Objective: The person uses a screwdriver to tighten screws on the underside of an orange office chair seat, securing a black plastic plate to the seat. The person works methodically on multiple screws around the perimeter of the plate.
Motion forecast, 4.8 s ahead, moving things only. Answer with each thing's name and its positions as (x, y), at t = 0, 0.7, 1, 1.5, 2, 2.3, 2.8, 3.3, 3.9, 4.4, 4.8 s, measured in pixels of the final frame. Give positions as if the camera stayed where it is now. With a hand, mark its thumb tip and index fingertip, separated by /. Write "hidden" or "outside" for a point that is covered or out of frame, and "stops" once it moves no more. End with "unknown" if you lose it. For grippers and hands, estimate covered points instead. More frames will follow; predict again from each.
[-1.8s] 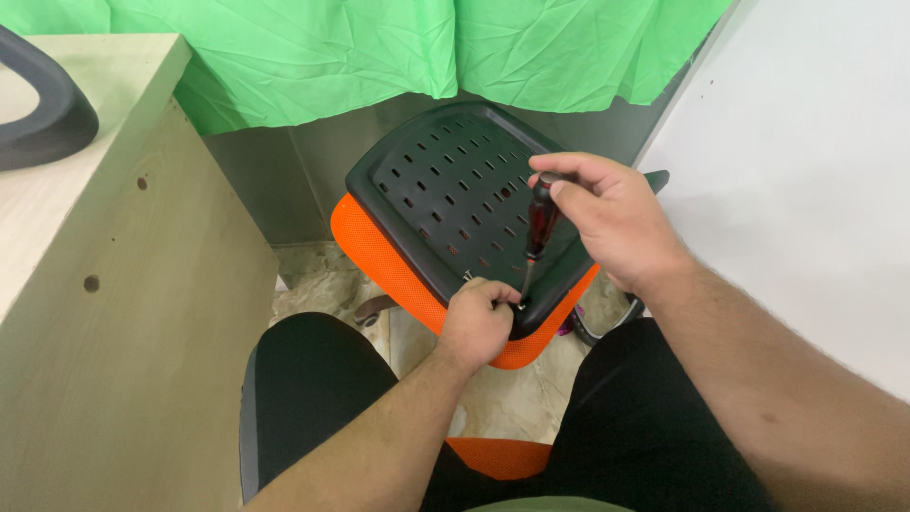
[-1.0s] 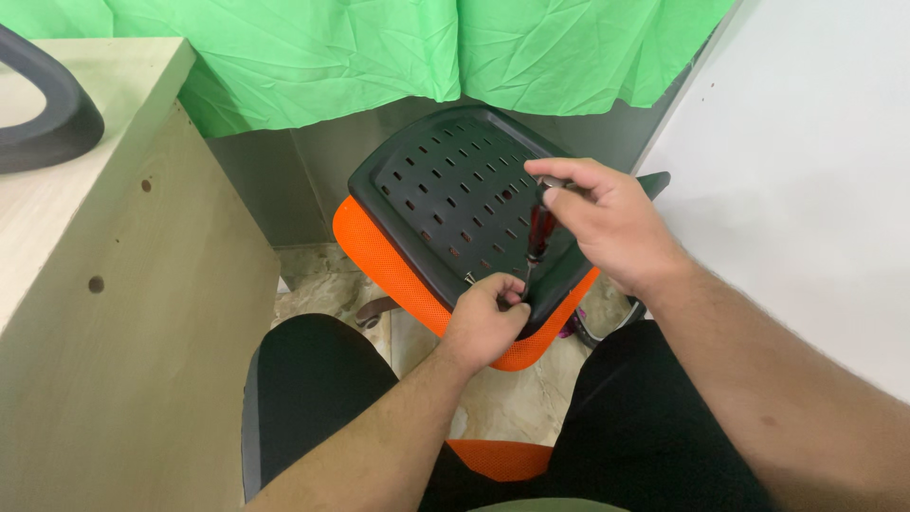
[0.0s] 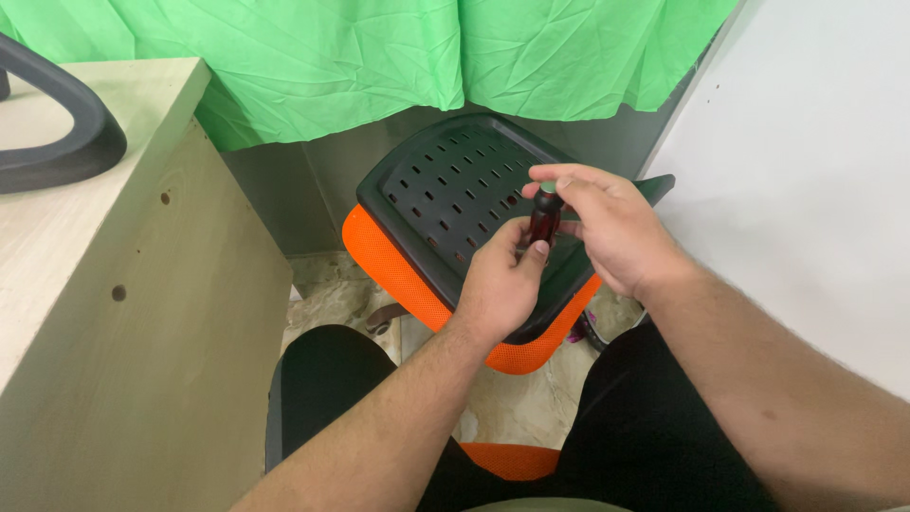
left hand: (547, 241)/(546, 223) (552, 251)/(536, 228) (555, 249)/(540, 227) (512, 315)/(515, 306) (544, 337)/(513, 314) (544, 332)/(521, 305) stops
right hand: (565, 185)/(537, 182) (550, 192)/(539, 182) (547, 197)/(539, 181) (554, 208)/(543, 192) (556, 206)/(545, 178) (550, 212)/(544, 186) (552, 212)/(544, 182) (562, 203)/(545, 171) (549, 217)/(545, 185) (563, 212)/(537, 177) (568, 210)/(539, 175)

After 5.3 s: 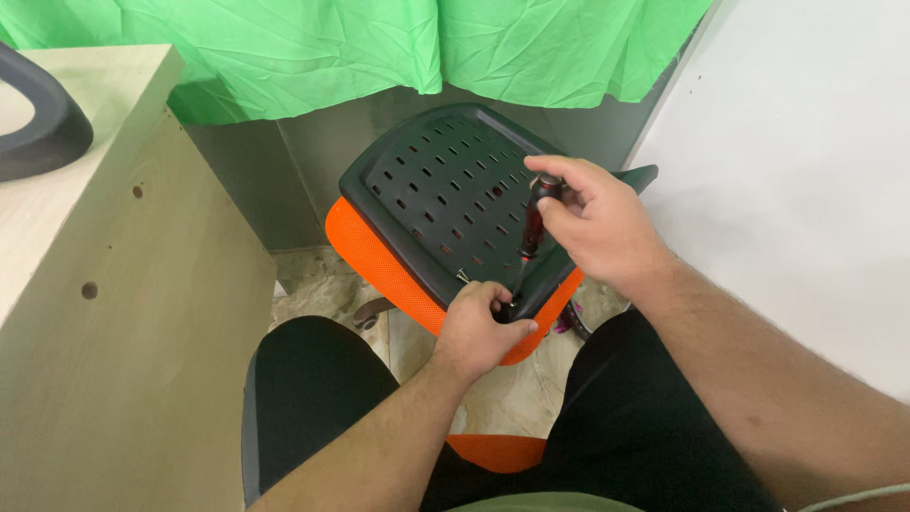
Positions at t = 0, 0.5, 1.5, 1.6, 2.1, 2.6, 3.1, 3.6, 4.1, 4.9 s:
screwdriver with dark red handle: (532, 236) (531, 239) (537, 221) (536, 238) (538, 256) (539, 255) (532, 257) (536, 252) (534, 252) (514, 233)
small silver screw: (462, 276) (462, 276) hidden hidden hidden (479, 293) (482, 304) hidden hidden (486, 295)
left hand: (530, 329)/(506, 304) (531, 331)/(507, 305) (482, 289)/(471, 276) (484, 289)/(454, 265) (483, 290)/(459, 284) (477, 286)/(466, 279) (480, 302)/(478, 295) (480, 305)/(481, 304) (492, 301)/(495, 295) (489, 294)/(478, 281)
right hand: (549, 207)/(532, 172) (537, 209)/(530, 179) (541, 208)/(544, 194) (541, 233)/(544, 216) (544, 254)/(542, 237) (546, 253)/(548, 236) (542, 260)/(541, 239) (548, 250)/(549, 235) (547, 250)/(547, 232) (518, 208)/(527, 183)

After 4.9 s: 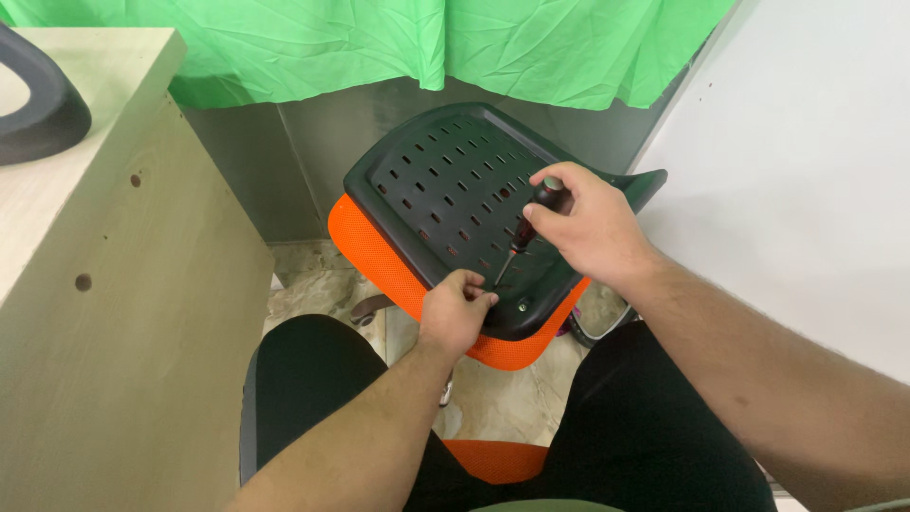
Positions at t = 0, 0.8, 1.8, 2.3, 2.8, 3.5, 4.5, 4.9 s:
screwdriver with dark red handle: (522, 236) (513, 231) (504, 235) (499, 238) (494, 239) (495, 240) (493, 245) (486, 240)
left hand: (491, 297)/(481, 283) (492, 299)/(489, 291) (490, 298)/(483, 294) (493, 304)/(480, 303) (490, 303)/(480, 299) (489, 303)/(478, 291) (514, 272)/(491, 253) (499, 253)/(482, 233)
right hand: (528, 211)/(537, 185) (518, 204)/(521, 184) (507, 210)/(507, 170) (501, 208)/(490, 180) (502, 203)/(483, 170) (496, 204)/(483, 180) (488, 206)/(478, 190) (485, 194)/(471, 182)

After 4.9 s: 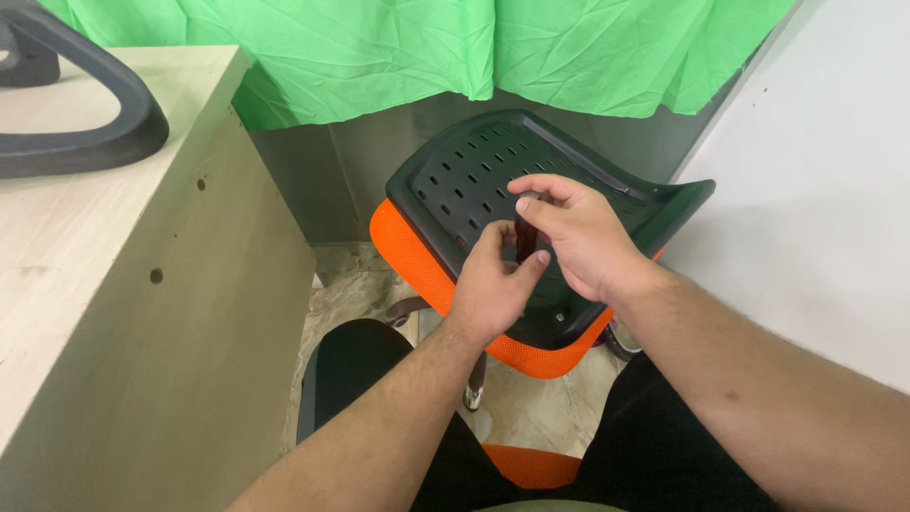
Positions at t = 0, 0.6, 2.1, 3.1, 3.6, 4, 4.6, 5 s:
left hand: (538, 260)/(520, 241) (530, 255)/(512, 243) (535, 250)/(538, 240) (522, 308)/(523, 302) (524, 315)/(510, 309) stops
right hand: (524, 202)/(511, 191) (511, 209)/(508, 199) (545, 202)/(526, 200) (530, 226)/(522, 205) (547, 220)/(517, 186) (542, 214)/(518, 186) (542, 220)/(515, 182) (537, 223)/(517, 193)

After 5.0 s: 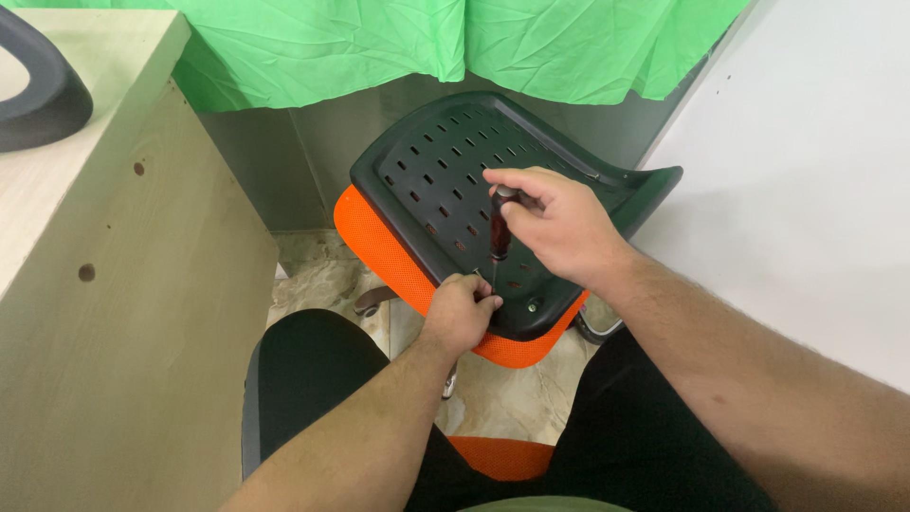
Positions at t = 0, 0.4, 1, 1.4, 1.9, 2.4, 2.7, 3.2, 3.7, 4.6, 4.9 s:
left hand: (495, 304)/(485, 298) (497, 301)/(487, 287) (497, 300)/(492, 293) (497, 299)/(495, 293) (496, 301)/(485, 279) (492, 298)/(497, 279) (496, 301)/(494, 276) stops

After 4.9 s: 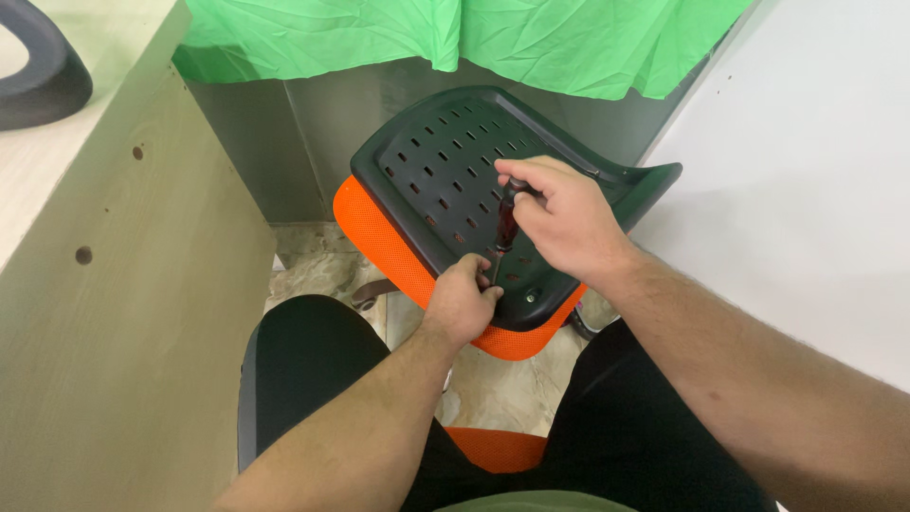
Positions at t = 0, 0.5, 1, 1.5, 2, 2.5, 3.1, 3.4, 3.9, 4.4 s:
left hand: (495, 294)/(485, 270) (491, 294)/(487, 276) (502, 298)/(491, 282) (514, 282)/(502, 257) (532, 245)/(508, 217) (535, 245)/(507, 208) (534, 247)/(508, 206) (533, 250)/(508, 212) (527, 246)/(507, 206) (519, 248)/(503, 211)
right hand: (515, 192)/(494, 161) (518, 211)/(498, 170) (525, 213)/(518, 174) (526, 197)/(500, 172) (523, 190)/(517, 193) (527, 192)/(507, 196) (528, 191)/(516, 194) (531, 190)/(518, 197) (529, 196)/(506, 194) (531, 203)/(516, 187)

